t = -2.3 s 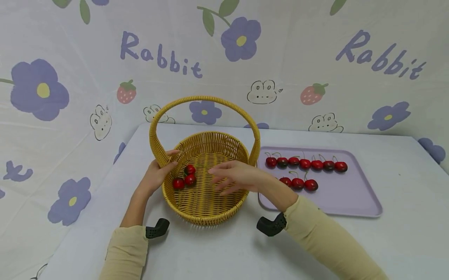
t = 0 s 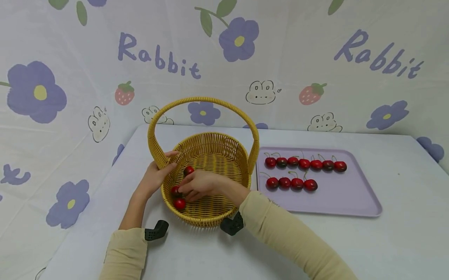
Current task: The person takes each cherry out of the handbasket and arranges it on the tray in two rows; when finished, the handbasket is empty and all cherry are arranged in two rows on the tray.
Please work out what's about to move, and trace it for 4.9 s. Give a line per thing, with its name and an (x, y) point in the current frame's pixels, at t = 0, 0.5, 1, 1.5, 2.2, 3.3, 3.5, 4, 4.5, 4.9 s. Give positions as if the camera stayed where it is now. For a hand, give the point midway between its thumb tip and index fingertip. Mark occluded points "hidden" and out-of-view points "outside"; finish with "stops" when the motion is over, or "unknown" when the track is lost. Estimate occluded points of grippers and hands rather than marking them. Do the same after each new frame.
red cherry: (176, 191) (175, 194) (180, 187) (196, 179) (215, 178) (262, 188) (273, 188) (300, 187) (323, 183) (328, 186)
right hand: (187, 186) (183, 189) (187, 180) (200, 175) (220, 173) (262, 182) (272, 183) (297, 182) (319, 177) (322, 180)

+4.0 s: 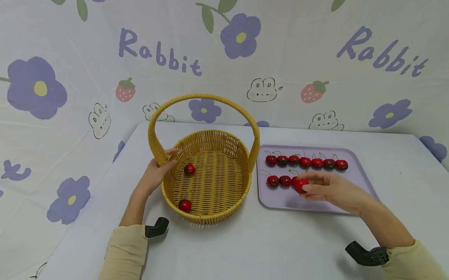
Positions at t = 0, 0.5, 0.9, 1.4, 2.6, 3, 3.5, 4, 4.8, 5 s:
red cherry: (301, 185) (324, 182) (329, 185) (325, 184) stops
right hand: (297, 180) (319, 176) (322, 178) (319, 178) (327, 171) (324, 169) (300, 169) (268, 170) (232, 166) (227, 165)

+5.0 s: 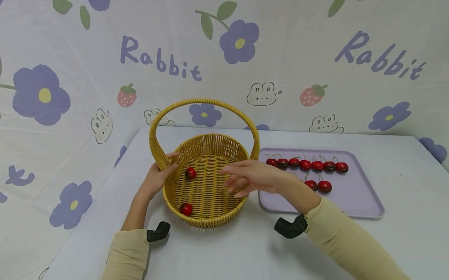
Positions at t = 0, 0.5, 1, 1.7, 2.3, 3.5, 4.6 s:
red cherry: (191, 173) (191, 173) (191, 173) (191, 173) (191, 173) (191, 173) (178, 193)
right hand: (227, 168) (218, 166) (212, 165) (203, 164) (202, 160) (194, 164) (185, 177)

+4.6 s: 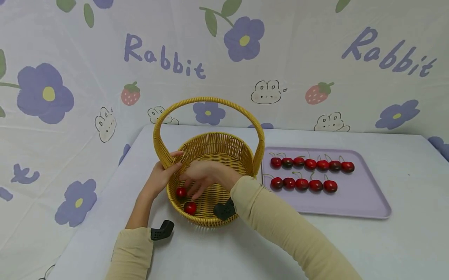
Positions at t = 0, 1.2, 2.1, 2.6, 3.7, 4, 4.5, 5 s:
red cherry: (182, 192) (184, 203) (199, 185) (216, 184) (287, 190) (309, 193) (343, 193) (346, 190)
right hand: (188, 176) (187, 192) (203, 182) (219, 179) (285, 183) (305, 187) (334, 186) (337, 184)

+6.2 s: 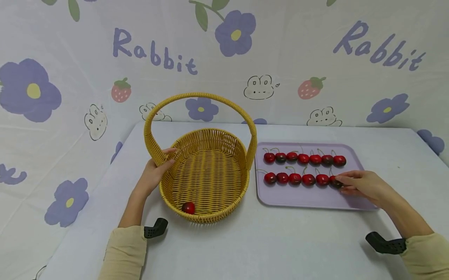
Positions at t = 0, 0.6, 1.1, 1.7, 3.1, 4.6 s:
right hand: (329, 174) (338, 166) (311, 168) (274, 165) (209, 172) (192, 203)

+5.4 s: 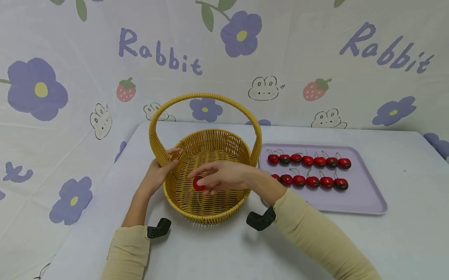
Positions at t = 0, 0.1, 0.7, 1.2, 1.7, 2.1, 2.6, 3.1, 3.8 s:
red cherry: (199, 184) (201, 183) (211, 181) (227, 180) (257, 182) (283, 187) (311, 185) (339, 179) (358, 183)
right hand: (202, 178) (203, 177) (213, 175) (227, 175) (255, 176) (278, 181) (306, 179) (333, 172) (349, 178)

